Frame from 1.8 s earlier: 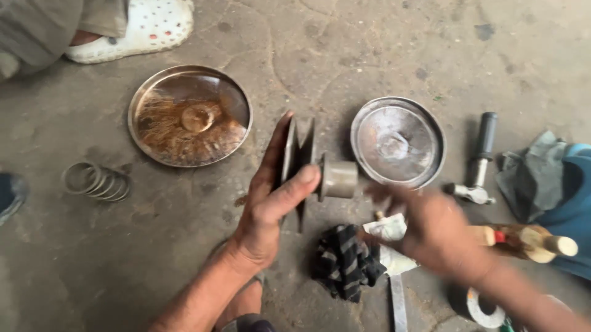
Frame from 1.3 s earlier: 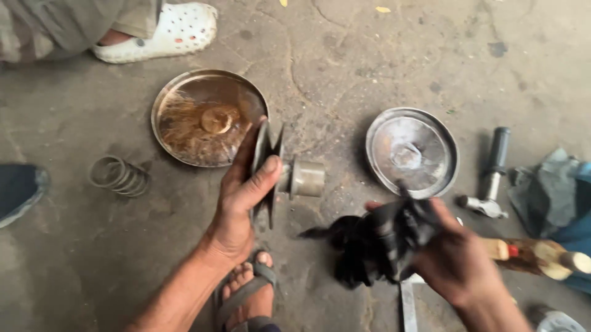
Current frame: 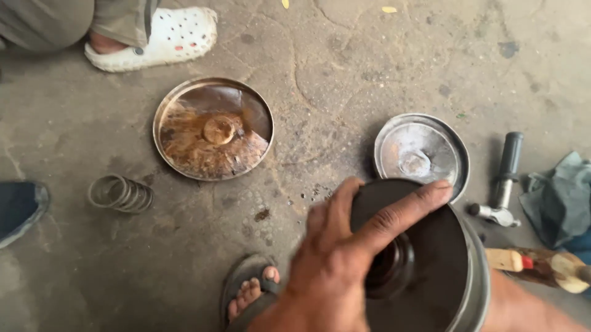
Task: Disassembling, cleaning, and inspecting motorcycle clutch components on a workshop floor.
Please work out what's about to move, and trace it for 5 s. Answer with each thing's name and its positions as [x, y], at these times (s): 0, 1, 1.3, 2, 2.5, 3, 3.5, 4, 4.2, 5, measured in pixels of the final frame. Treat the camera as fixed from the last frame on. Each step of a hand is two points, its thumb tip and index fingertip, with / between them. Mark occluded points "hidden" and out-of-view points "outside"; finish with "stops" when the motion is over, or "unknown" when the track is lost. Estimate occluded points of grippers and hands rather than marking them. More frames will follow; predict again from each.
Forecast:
steel pulley assembly with hub: [417, 258] [336, 210] [319, 197] [327, 219] [370, 225] [382, 241] [316, 193] [310, 189] [314, 193] [333, 178]
black striped rag: hidden [422, 261] [375, 262] [395, 278] [291, 207] [291, 207] [291, 207] [330, 242] [341, 233] [337, 236]
left hand: [441, 331]/[429, 192] [347, 189]/[325, 155] [292, 150]/[312, 167] [318, 182]/[327, 176] [413, 305]/[369, 161] [413, 317]/[393, 193] [311, 194]/[289, 137] [306, 161]/[311, 146] [312, 161]/[309, 148] [335, 141]/[334, 134]
right hand: [366, 255]/[354, 207] [456, 300]/[456, 270] [426, 314]/[402, 299] [498, 300]/[501, 262] [424, 277]/[405, 227] [362, 279]/[351, 250] [372, 240]/[400, 204] [340, 215]/[335, 217] [380, 213]/[362, 222] [358, 192]/[342, 188]

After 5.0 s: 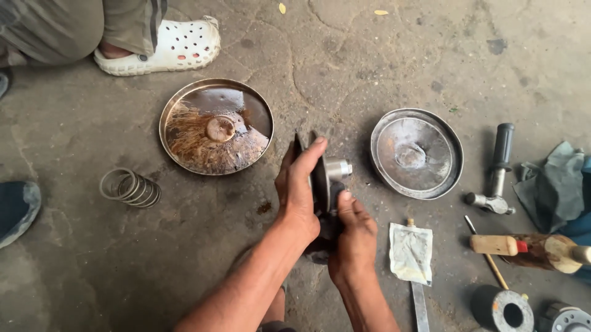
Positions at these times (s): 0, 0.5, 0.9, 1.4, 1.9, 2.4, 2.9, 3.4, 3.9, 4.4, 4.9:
steel pulley assembly with hub: [319, 180] [347, 169] [369, 181] [378, 147] [333, 145] [308, 149] [298, 144] [339, 174] [318, 177] [268, 156] [287, 154]
black striped rag: [325, 235] [339, 237] [362, 253] [385, 200] [374, 193] [384, 158] [352, 184] [339, 241] [357, 161] [388, 257] [368, 221]
left hand: [320, 144]/[319, 138] [358, 143]/[352, 134] [380, 155]/[372, 147] [360, 111]/[391, 120] [350, 146]/[333, 99] [313, 150]/[314, 109] [316, 160]/[299, 100] [354, 212]/[344, 142] [338, 163]/[316, 137] [233, 135]/[272, 122] [250, 123]/[282, 117]
right hand: [344, 193]/[329, 190] [365, 215]/[360, 230] [389, 232]/[381, 240] [362, 234]/[372, 220] [416, 204]/[415, 185] [452, 154]/[422, 142] [376, 206]/[357, 182] [319, 220]/[306, 190] [316, 189]/[325, 170] [431, 280]/[430, 260] [324, 229]/[341, 205]

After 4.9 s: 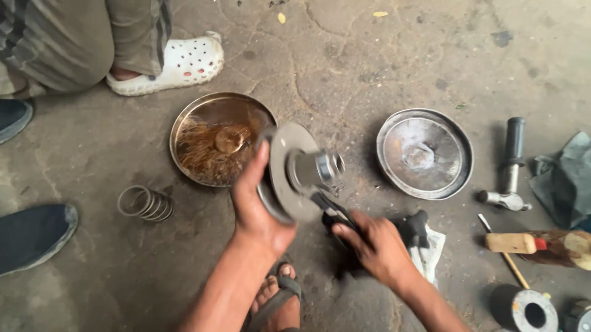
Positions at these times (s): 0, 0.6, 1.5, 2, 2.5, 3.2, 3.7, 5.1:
steel pulley assembly with hub: [295, 172] [315, 179] [347, 205] [367, 244] [365, 226] [337, 218] [341, 220] [331, 216]
black striped rag: [379, 235] [371, 301] [396, 286] stops
left hand: [258, 147]/[290, 136] [297, 154]/[298, 154] [359, 252]/[345, 156] [386, 305]/[372, 196] [391, 266]/[369, 176] [317, 197]/[320, 170] [334, 218]/[329, 166] [319, 206]/[344, 204]
right hand: [337, 242]/[353, 217] [367, 312]/[378, 299] [347, 239]/[363, 216] [364, 285]/[340, 251] [357, 273]/[349, 227] [348, 261]/[352, 198] [366, 272]/[368, 172] [336, 258]/[348, 190]

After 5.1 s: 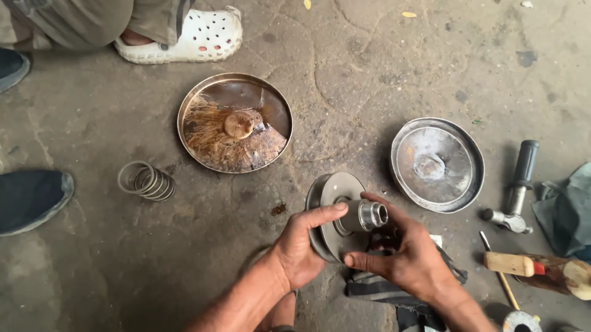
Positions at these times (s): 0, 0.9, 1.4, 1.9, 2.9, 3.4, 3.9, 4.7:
steel pulley assembly with hub: [344, 217] [311, 218] [318, 215] [319, 214] [357, 231] [342, 219] [334, 208] [334, 208]
black striped rag: [392, 290] [404, 262] [442, 235] [379, 225] [397, 232] [388, 252] [378, 273] hidden
left hand: [336, 205]/[358, 205] [309, 195]/[306, 167] [316, 190]/[307, 165] [330, 177]/[315, 155] [325, 198]/[361, 197] [334, 222]/[339, 213] [309, 228]/[345, 242] [173, 179]/[125, 163]
right hand: [345, 261]/[361, 191] [459, 266]/[453, 246] [529, 259]/[480, 233] [397, 265]/[401, 227] [424, 250]/[424, 232] unknown

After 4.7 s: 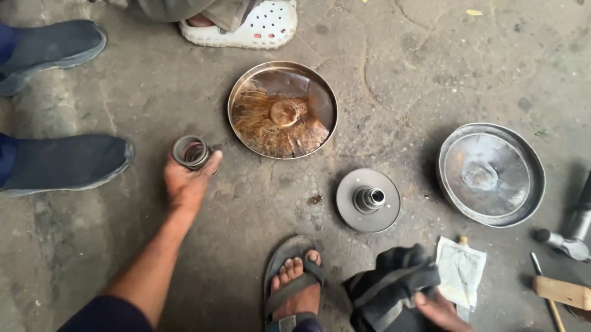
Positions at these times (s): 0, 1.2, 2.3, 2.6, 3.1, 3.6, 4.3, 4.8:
steel pulley assembly with hub: [368, 200] [368, 200] [361, 206] [390, 222] [414, 226] stops
black striped rag: hidden [410, 263] [423, 310] [423, 310] outside [408, 311] [418, 322] [424, 324]
coil spring: [192, 154] [341, 250] [372, 202] [400, 217] [428, 225] stops
left hand: [221, 159]/[182, 140] [359, 266]/[359, 235] [341, 207]/[341, 198] [367, 223]/[367, 207] [366, 211]/[365, 198] [374, 248]/[362, 272] [422, 324]/[387, 288] [399, 225]/[394, 226]

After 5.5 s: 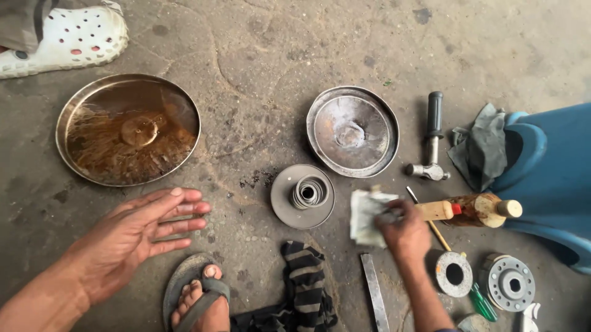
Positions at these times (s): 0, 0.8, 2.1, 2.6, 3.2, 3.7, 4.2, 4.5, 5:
black striped rag: [301, 293] [301, 293] hidden [222, 244] [216, 276] [276, 276] [295, 275] [282, 304] hidden
round clutch shoe assembly: [510, 283] [516, 283] [163, 242] [166, 258] [161, 240] [180, 239] [164, 226] [203, 234] [277, 267]
left hand: [175, 191]/[196, 201] [210, 186]/[229, 198] [151, 198]/[198, 204] [185, 210]/[218, 208] [152, 187]/[201, 192] [213, 277]/[204, 183] [196, 259]/[193, 182] [228, 269]/[209, 179] [275, 319]/[282, 219]
right hand: [372, 221]/[388, 208] [500, 277]/[522, 275] unknown

